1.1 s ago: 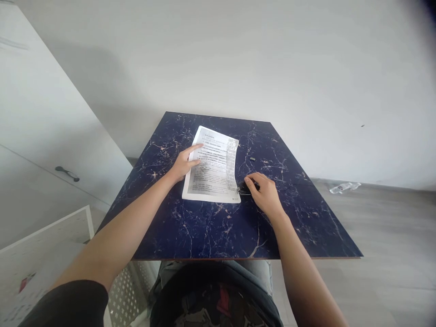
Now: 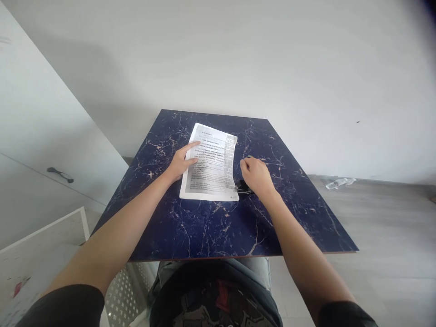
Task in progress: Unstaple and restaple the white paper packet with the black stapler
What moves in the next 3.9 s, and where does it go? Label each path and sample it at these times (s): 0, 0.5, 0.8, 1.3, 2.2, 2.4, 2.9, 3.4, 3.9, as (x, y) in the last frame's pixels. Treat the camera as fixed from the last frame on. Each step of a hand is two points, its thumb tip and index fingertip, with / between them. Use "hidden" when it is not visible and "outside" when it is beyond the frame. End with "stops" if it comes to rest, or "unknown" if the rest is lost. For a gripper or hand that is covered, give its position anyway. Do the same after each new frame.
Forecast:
right hand: (244, 161)/(244, 172) (234, 168)/(234, 175) (235, 168)/(234, 176) (235, 168)/(234, 176) (234, 169)/(234, 176) (234, 169)/(234, 175) (233, 177)/(232, 179) (242, 164)/(240, 174) (248, 165)/(246, 172)

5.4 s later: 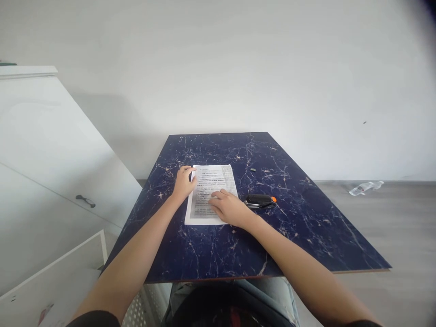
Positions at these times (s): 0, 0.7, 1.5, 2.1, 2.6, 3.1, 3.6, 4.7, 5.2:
white printed paper packet: (211, 193) (188, 228) (183, 229) stops
black stapler with orange tip: (260, 201) (260, 201) (258, 201) (231, 180) (225, 177) (232, 178) (232, 179) (235, 176) (233, 171)
left hand: (194, 177)/(197, 170) (197, 165)/(201, 161) (202, 173)/(205, 174) (220, 186)/(222, 182) (218, 182)/(218, 180) (217, 181)/(218, 176) (218, 184)/(218, 177) (214, 179)/(213, 174) (206, 171)/(211, 171)
right hand: (213, 206)/(210, 206) (202, 252)/(186, 242) (258, 200)/(252, 190) (231, 185)/(231, 181) (238, 170)/(229, 181) (244, 169)/(241, 179) (244, 170)/(242, 179) (248, 168)/(243, 176) (246, 168)/(244, 171)

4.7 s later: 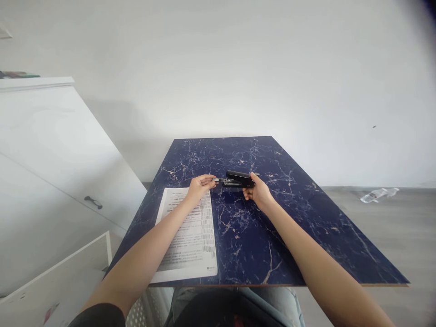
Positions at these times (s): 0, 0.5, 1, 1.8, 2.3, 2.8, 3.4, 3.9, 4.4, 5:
black stapler with orange tip: (238, 180) (236, 175) (232, 173) (229, 179) (231, 175) (233, 188) (232, 196) stops
left hand: (216, 183)/(216, 178) (209, 175)/(214, 175) (205, 174)/(217, 175) (205, 176)/(212, 174) (206, 175)/(213, 173) (201, 172)/(204, 170) (213, 178)/(214, 178) (224, 194)/(223, 190) (225, 197)/(226, 191) (215, 184)/(215, 184)
right hand: (251, 172)/(246, 180) (250, 173)/(247, 175) (247, 176)/(244, 172) (239, 185)/(239, 176) (242, 181)/(243, 174) (243, 178)/(243, 183) (237, 201)/(240, 194) (228, 196)/(228, 187) (232, 191)/(229, 191) (267, 176)/(267, 173)

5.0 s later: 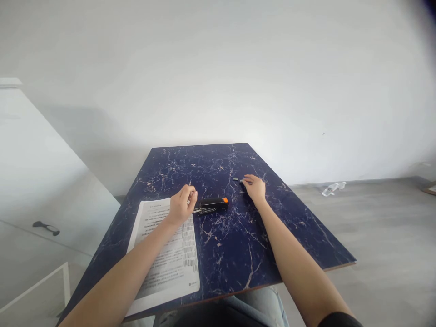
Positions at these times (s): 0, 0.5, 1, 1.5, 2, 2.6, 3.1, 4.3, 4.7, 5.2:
black stapler with orange tip: (212, 205) (212, 205) (214, 192) (218, 189) (213, 195) (214, 194) (212, 196) (245, 204) (269, 213) (281, 219)
left hand: (195, 193)/(195, 193) (189, 186)/(192, 194) (195, 187)/(200, 188) (194, 189)/(204, 184) (200, 197)/(206, 191) (201, 198)/(205, 194) (201, 202)/(208, 193) (199, 196)/(201, 197) (198, 200)/(200, 198) (196, 202)/(197, 200)
right hand: (245, 181)/(245, 177) (228, 193)/(225, 183) (220, 193)/(220, 189) (230, 178)/(224, 181) (223, 183)/(218, 186) (224, 183)/(219, 186) (223, 183)/(218, 185) (243, 212)/(245, 204) (270, 220)/(270, 209) (239, 191)/(235, 184)

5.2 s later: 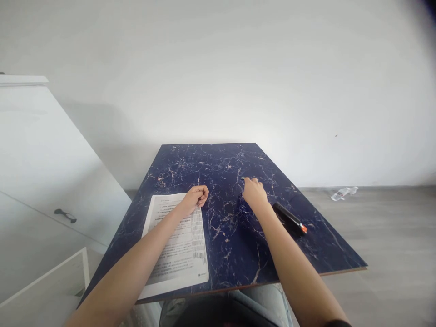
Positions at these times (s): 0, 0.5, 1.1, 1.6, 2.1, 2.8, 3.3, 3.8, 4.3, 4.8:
small strip of staples: (244, 179) (244, 179) hidden hidden (238, 178) (203, 179) (177, 181) stops
small strip of staples: hidden hidden hidden hidden (240, 178) (205, 180) (178, 180) stops
left hand: (205, 199)/(206, 197) (206, 197)/(206, 197) (206, 197)/(206, 196) (202, 207)/(200, 206) (201, 212)/(201, 213) (200, 216)/(199, 218) (201, 214)/(201, 217) (203, 213)/(202, 216) stops
right hand: (246, 190)/(243, 183) (254, 182)/(250, 180) (247, 178)/(242, 177) (246, 179)/(242, 175) (240, 178)/(238, 175) (176, 181)/(175, 177) (204, 194)/(209, 196) (211, 201)/(214, 202) stops

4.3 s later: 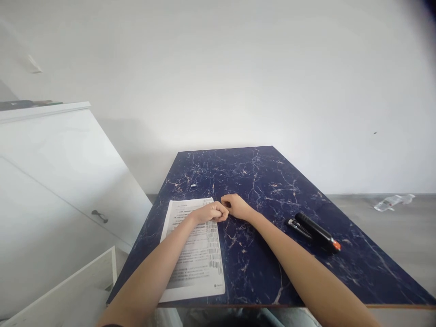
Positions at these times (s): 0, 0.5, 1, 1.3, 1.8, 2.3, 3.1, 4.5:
white printed paper packet: (192, 246) (192, 246) (192, 246) (192, 246) (189, 246) (214, 208) (217, 189) (217, 189)
left hand: (218, 220)/(218, 222) (219, 222)/(219, 224) (220, 221)/(220, 223) (211, 203)/(210, 205) (197, 186)/(194, 186) (200, 188)/(198, 185) (200, 184)/(202, 180) (201, 184)/(203, 181)
right hand: (226, 208)/(230, 208) (226, 208)/(230, 209) (226, 208)/(225, 209) (213, 212)/(211, 204) (214, 211)/(209, 208) (233, 187)/(234, 189) (236, 187)/(235, 184) (235, 187)/(237, 185)

